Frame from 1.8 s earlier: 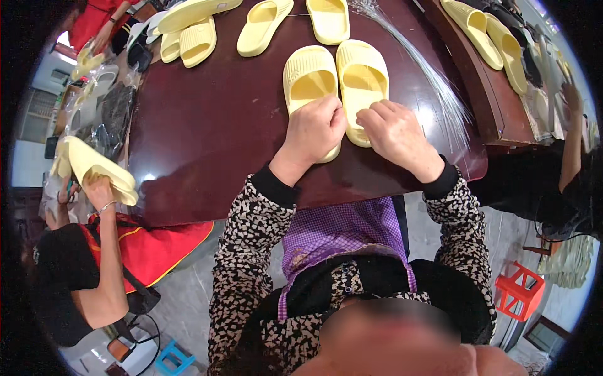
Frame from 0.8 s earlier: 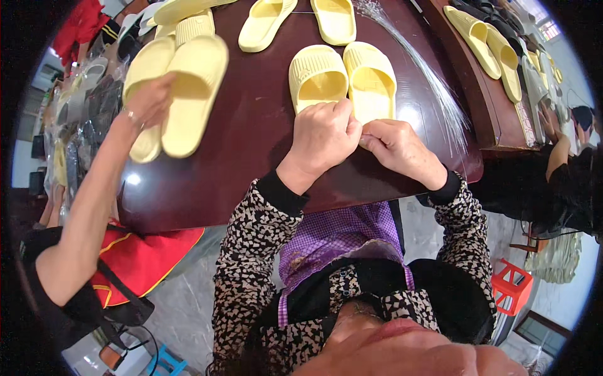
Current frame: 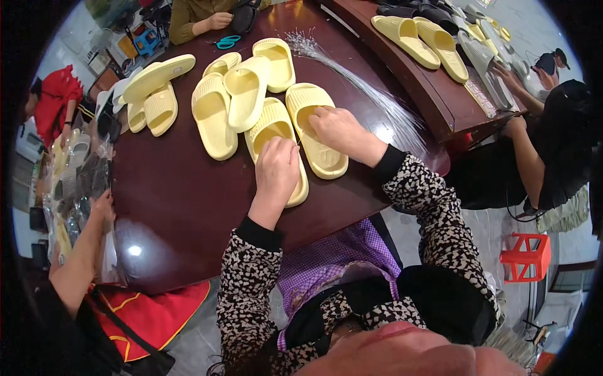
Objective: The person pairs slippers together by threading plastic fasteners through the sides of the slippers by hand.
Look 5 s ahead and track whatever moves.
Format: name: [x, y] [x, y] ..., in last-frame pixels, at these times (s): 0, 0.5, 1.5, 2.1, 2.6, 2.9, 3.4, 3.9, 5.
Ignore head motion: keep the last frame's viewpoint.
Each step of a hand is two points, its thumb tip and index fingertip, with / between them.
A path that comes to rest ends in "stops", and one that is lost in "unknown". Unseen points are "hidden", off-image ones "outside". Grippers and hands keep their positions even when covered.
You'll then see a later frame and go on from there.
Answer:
yellow slipper: [275, 149] [278, 150] [276, 163] [287, 169] [285, 171] [289, 177] [300, 171] [308, 161] [308, 161]
yellow slipper: [317, 130] [307, 132] [330, 131] [351, 158] [352, 162] [345, 164] [344, 172] stops
thin plastic fastener: hidden hidden hidden [323, 104] [305, 93] [312, 102] [314, 95] [319, 80] [313, 86]
left hand: [295, 147]/[292, 147] [294, 141]/[290, 143] [307, 143]/[305, 141] [317, 154]/[313, 156] [319, 154]/[315, 153] [311, 148]/[309, 140] [312, 110]/[315, 105] [308, 90]/[310, 88] [307, 87]/[308, 85]
right hand: [315, 128]/[320, 125] [313, 126]/[310, 121] [317, 87]/[323, 87] [319, 90]/[320, 91] [317, 94]/[317, 92] [322, 90]/[320, 87] [320, 97]/[318, 94] [324, 85]/[319, 85] [318, 93]/[318, 95]

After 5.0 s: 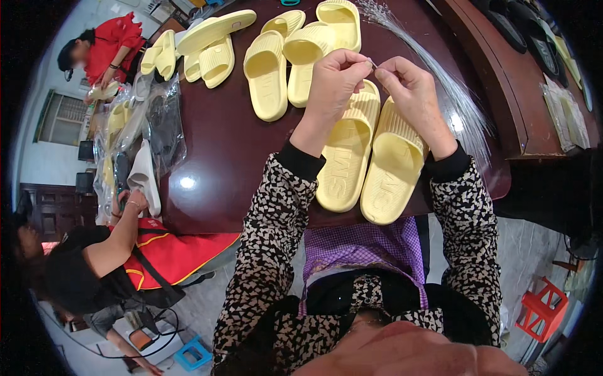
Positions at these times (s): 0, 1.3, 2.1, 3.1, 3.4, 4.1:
yellow slipper: [348, 149] [348, 149] [348, 149] [348, 149] [354, 126] [474, 60]
yellow slipper: [393, 162] [393, 162] [393, 162] [399, 144] [399, 137] [512, 72]
yellow slipper: [266, 76] [266, 76] [266, 76] [272, 65] [273, 61] [270, 67]
thin plastic fastener: [373, 65] [377, 66] [377, 74] [394, 79] hidden hidden
left hand: [368, 64]/[369, 62] [370, 69]/[372, 69] [372, 76]/[372, 73] [272, 91]/[269, 82] [272, 89]/[269, 80] [270, 93]/[266, 86]
right hand: [380, 72]/[380, 74] [383, 72]/[382, 74] [383, 75]/[381, 79] [387, 159]/[377, 138] [374, 135]/[376, 121] [494, 46]/[487, 45]

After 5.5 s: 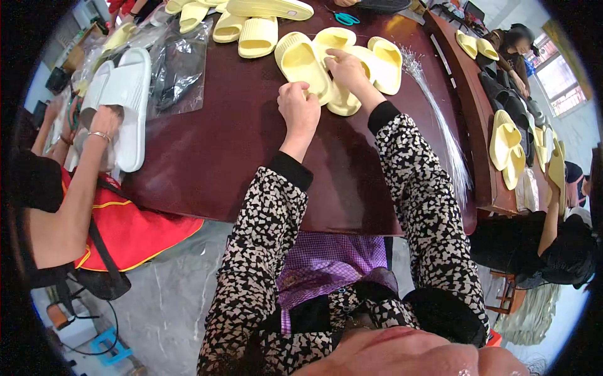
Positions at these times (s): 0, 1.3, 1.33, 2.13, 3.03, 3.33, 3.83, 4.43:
yellow slipper: [302, 68] [483, 86] [496, 97] [503, 112] [530, 120] stops
yellow slipper: [345, 81] [515, 100] [525, 111] [528, 131] [591, 159] [591, 159] hidden hidden
left hand: [311, 94]/[307, 86] [317, 79]/[316, 74] [317, 79]/[317, 74] [317, 79]/[314, 75] [321, 79]/[320, 74] [326, 76]/[323, 72] [324, 78]/[321, 72] [324, 82]/[321, 75]
right hand: [328, 59]/[329, 53] [498, 88]/[499, 86] [507, 96]/[509, 92] [514, 108]/[514, 102] [569, 168]/[571, 156] [559, 180]/[556, 169] [537, 181]/[537, 171] [549, 199]/[552, 182]

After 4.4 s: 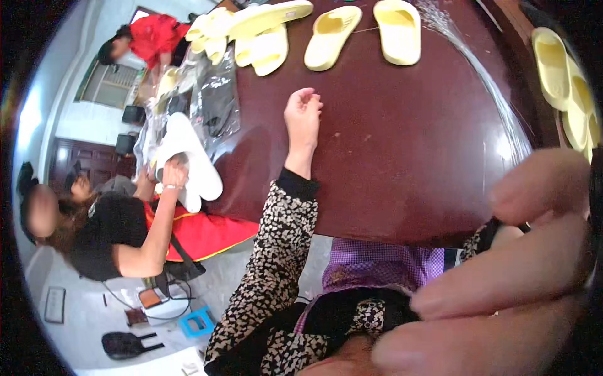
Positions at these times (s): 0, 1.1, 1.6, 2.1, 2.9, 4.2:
yellow slipper: [332, 38] [332, 38] [332, 38] [338, 17] [354, 10] [395, 88]
yellow slipper: [399, 31] [399, 31] [399, 31] [399, 31] [406, 13] [428, 115]
left hand: [316, 96]/[313, 89] [317, 110]/[315, 105] [312, 102]/[311, 97] [336, 25]/[326, 16] [387, 2]/outside [413, 64]/[412, 54]
right hand: [471, 304]/[495, 270] outside unknown

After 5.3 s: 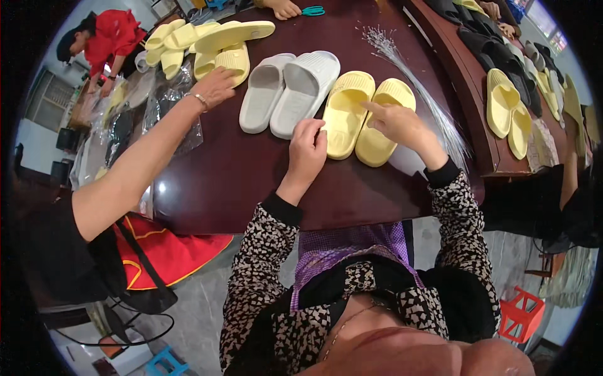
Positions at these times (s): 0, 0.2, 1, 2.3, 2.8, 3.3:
yellow slipper: [347, 114] [347, 113] [425, 87] [511, 73] stops
yellow slipper: [385, 122] [385, 122] [465, 84] [540, 87] stops
bundle of clear plastic fasteners: [426, 96] [426, 96] [426, 96] [420, 72] [416, 77] [421, 87]
left hand: [320, 130]/[321, 123] [322, 130]/[322, 123] [334, 113]/[334, 107] [329, 114]/[329, 108] [323, 131]/[322, 125] [324, 140]/[325, 135]
right hand: [371, 121]/[366, 105] [364, 110]/[366, 96] [438, 80]/[439, 74] [441, 83]/[443, 75] [445, 109]/[449, 109] [448, 114]/[453, 116]

